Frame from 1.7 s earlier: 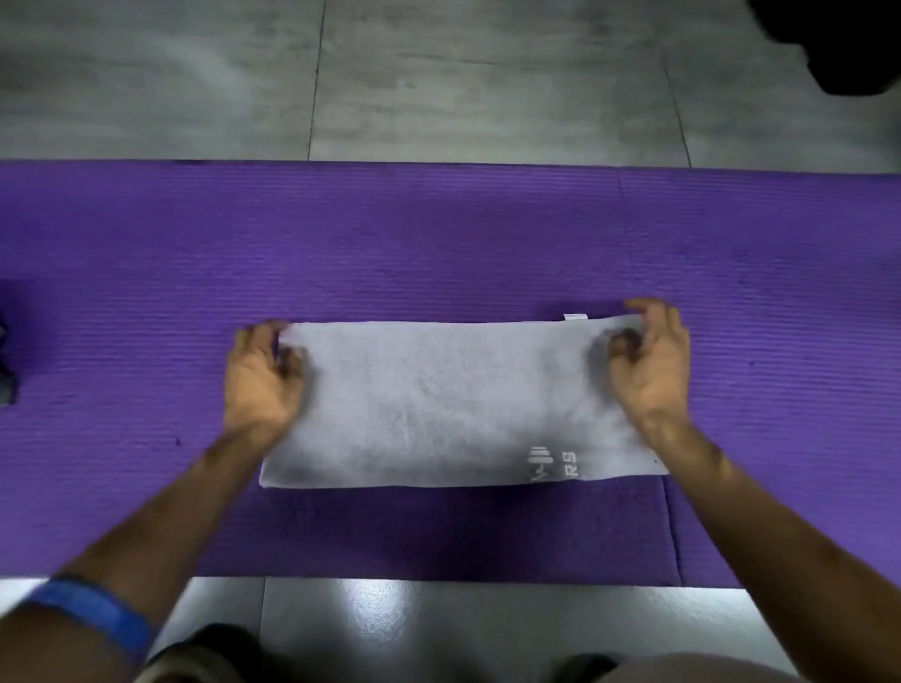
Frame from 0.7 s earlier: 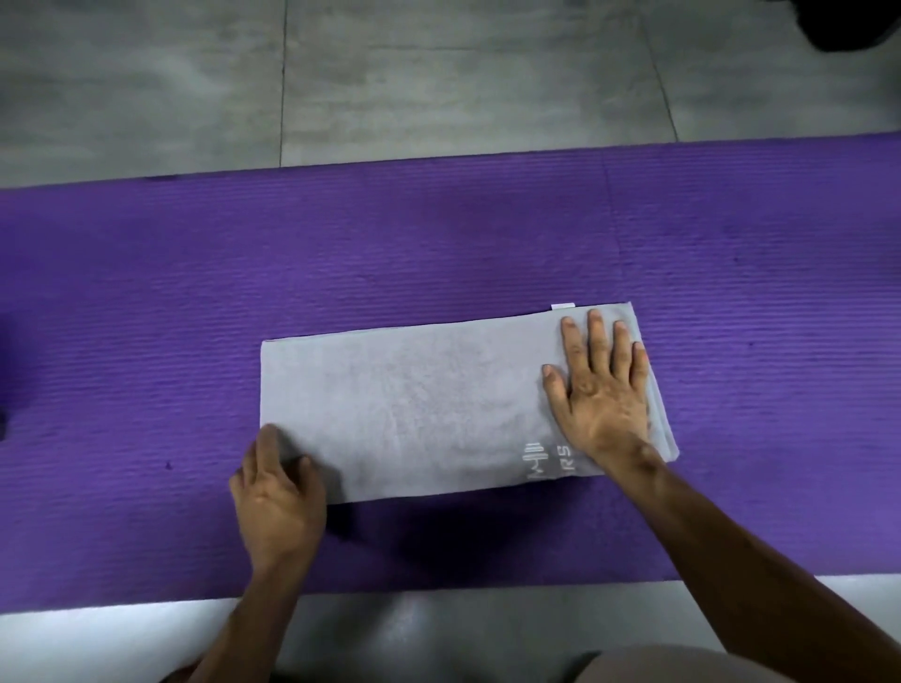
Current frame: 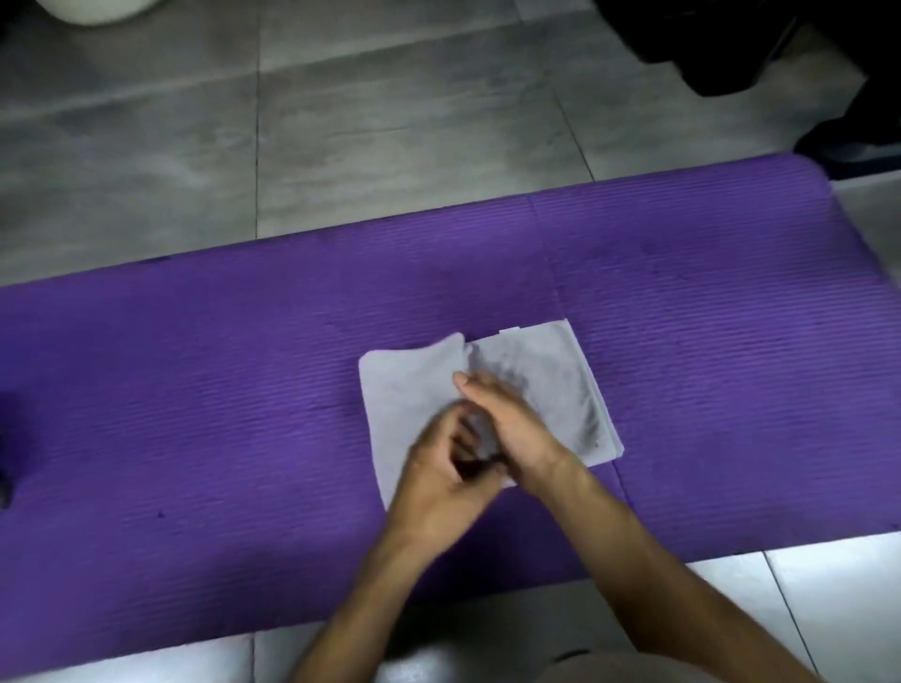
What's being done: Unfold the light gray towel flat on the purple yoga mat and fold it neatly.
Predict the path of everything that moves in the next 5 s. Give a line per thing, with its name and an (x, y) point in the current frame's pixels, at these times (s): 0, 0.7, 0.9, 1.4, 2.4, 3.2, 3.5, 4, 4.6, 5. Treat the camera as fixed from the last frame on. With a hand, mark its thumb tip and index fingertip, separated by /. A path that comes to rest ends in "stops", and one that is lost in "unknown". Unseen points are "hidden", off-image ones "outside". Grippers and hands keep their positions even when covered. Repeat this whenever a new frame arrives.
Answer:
light gray towel: (486, 401) (513, 409) (518, 427) (520, 427) (519, 426) (513, 420) (505, 427) (502, 422) (492, 421) (496, 494)
left hand: (499, 467)/(489, 411) (460, 521)/(454, 468) (474, 537)/(468, 491) (437, 415)/(435, 391) (438, 408)/(439, 392) (494, 501)/(480, 451) (472, 431)/(447, 379) (461, 544)/(467, 487) (455, 479)/(466, 451) (379, 406)/(387, 403)
right hand: (446, 386)/(449, 389) (587, 400)/(569, 374) (585, 395)/(576, 383) (546, 342)/(549, 334) (552, 350)/(542, 339) (607, 390)/(618, 382) (518, 378)/(521, 336) (536, 380)/(548, 329) (573, 476)/(563, 436) (551, 380)/(558, 348)

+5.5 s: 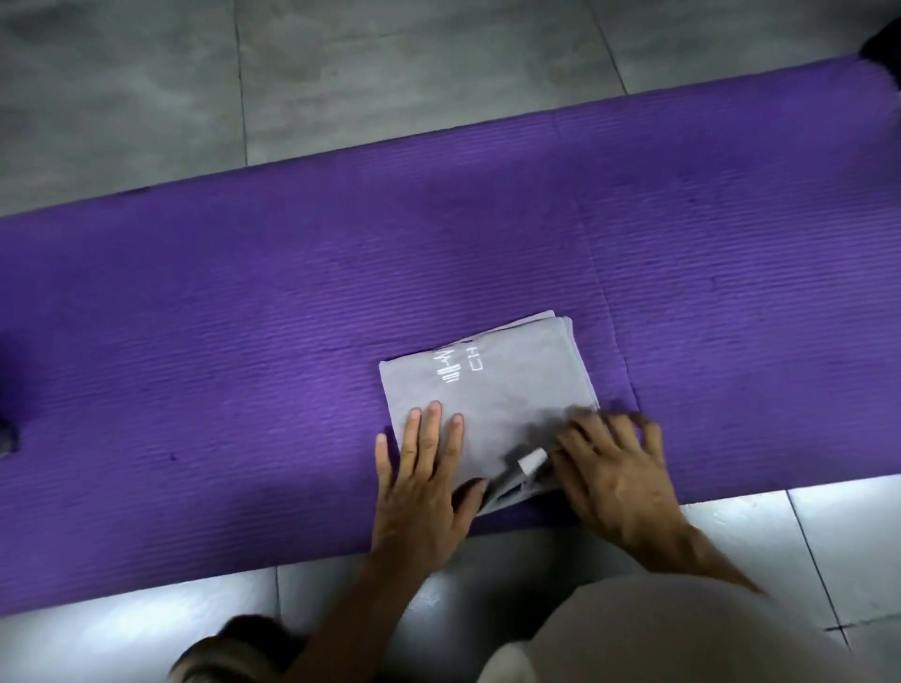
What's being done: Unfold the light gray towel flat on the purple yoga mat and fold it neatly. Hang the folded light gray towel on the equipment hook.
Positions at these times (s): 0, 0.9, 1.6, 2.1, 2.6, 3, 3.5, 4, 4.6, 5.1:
light gray towel: (493, 411) (501, 422) (489, 420) (462, 394) hidden hidden hidden hidden hidden hidden
left hand: (480, 480)/(449, 421) (396, 365)/(398, 368) (451, 483)/(427, 438) (274, 306)/(248, 286) unknown
right hand: (568, 449)/(574, 438) (544, 325)/(549, 322) (515, 429)/(507, 380) (426, 361)/(422, 332) unknown

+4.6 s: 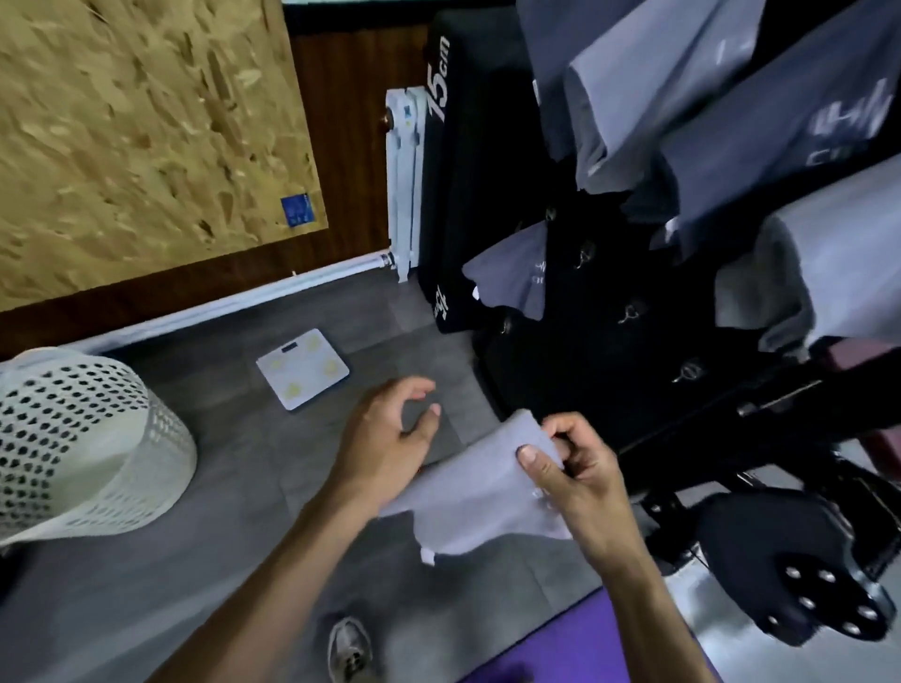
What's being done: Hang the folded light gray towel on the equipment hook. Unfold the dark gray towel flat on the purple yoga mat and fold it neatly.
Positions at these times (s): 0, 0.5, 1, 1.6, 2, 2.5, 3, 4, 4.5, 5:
light gray towel: (481, 493) (529, 342) (559, 310) (554, 321) (542, 314) stops
left hand: (445, 402)/(445, 382) (519, 330)/(523, 320) (566, 265)/(563, 270) (549, 284)/(551, 284) (511, 301)/(507, 279) (377, 433)/(374, 404) outside/(392, 682) unknown
right hand: (517, 447)/(527, 439) (542, 323)/(543, 323) (583, 263)/(585, 259) (570, 287)/(572, 265) (565, 299)/(566, 262) (505, 501)/(499, 466) outside unknown

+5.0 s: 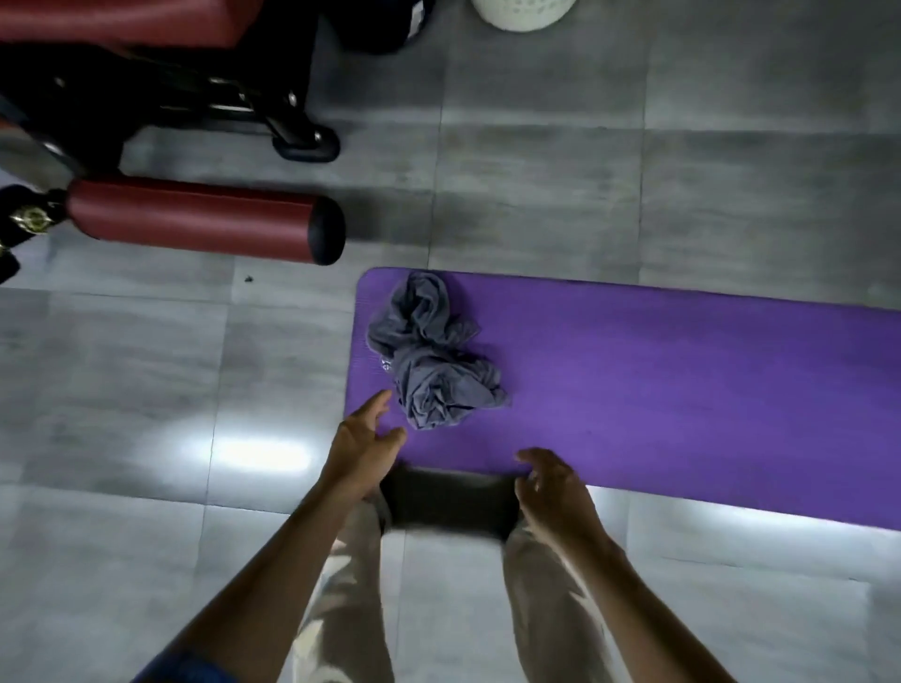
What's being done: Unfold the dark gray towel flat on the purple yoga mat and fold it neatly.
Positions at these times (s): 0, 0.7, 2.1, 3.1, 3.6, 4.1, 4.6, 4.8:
dark gray towel: (443, 386) (441, 374) outside outside outside outside outside outside
left hand: (400, 424)/(387, 388) (354, 384)/(359, 369) unknown
right hand: (519, 474)/(510, 448) (397, 371)/(402, 368) unknown

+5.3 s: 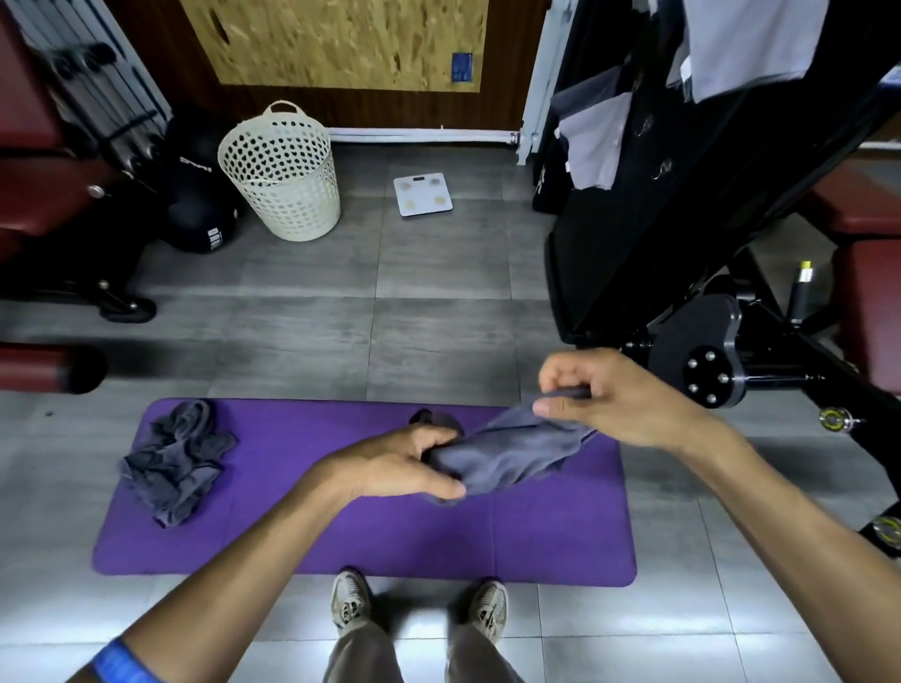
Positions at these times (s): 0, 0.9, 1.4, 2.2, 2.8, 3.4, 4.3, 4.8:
dark gray towel: (507, 451) (457, 410) (491, 462) (438, 445) (357, 487) (370, 520) (414, 447) (421, 479)
left hand: (472, 487)/(456, 471) (356, 437)/(362, 372) (404, 388)/(393, 370) (363, 364)/(374, 369) (201, 493)/(182, 517) (234, 445)/(228, 448) (333, 487)/(331, 489) (334, 527)/(335, 526)
right hand: (534, 409)/(555, 405) (453, 361)/(472, 360) (556, 385)/(524, 381) (563, 426)/(556, 409) (526, 533)/(521, 526) (522, 456)/(517, 445) (506, 499)/(503, 489) (514, 540)/(514, 526)

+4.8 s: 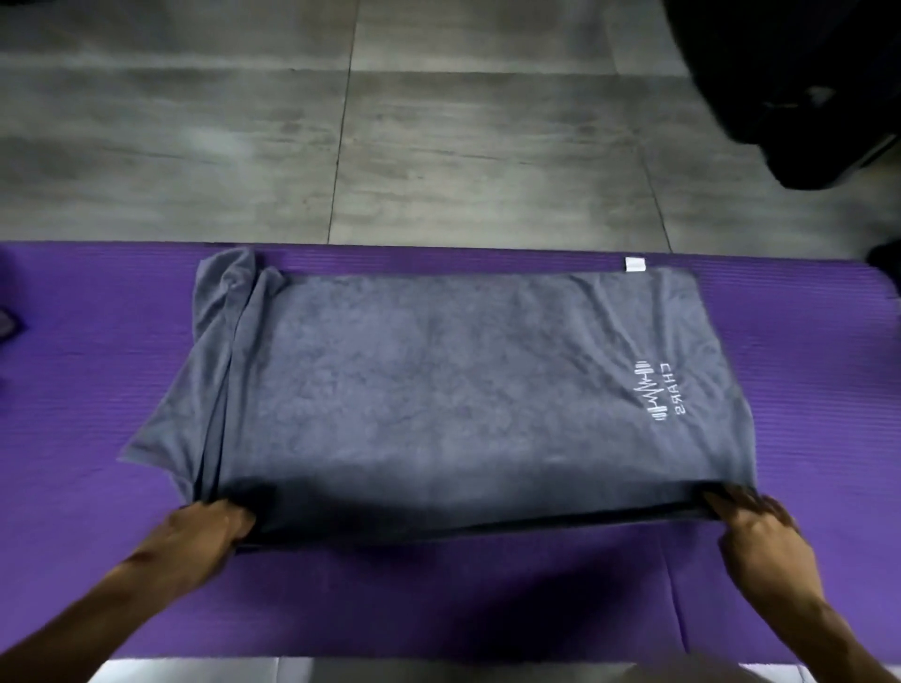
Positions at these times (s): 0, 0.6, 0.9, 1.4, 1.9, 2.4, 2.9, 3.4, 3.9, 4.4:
dark gray towel: (465, 401) (434, 417) (442, 419) (450, 423) (468, 416) (471, 413) (475, 425) (428, 413) (323, 446) (306, 448)
right hand: (735, 549)/(710, 511) (744, 496)/(769, 487) (746, 489)/(766, 503) (790, 518)/(785, 519) (637, 375)/(658, 341) (671, 330)/(699, 308) (585, 424)/(591, 392) (363, 432)/(346, 415) (235, 332)/(225, 317) (179, 322)/(157, 319)

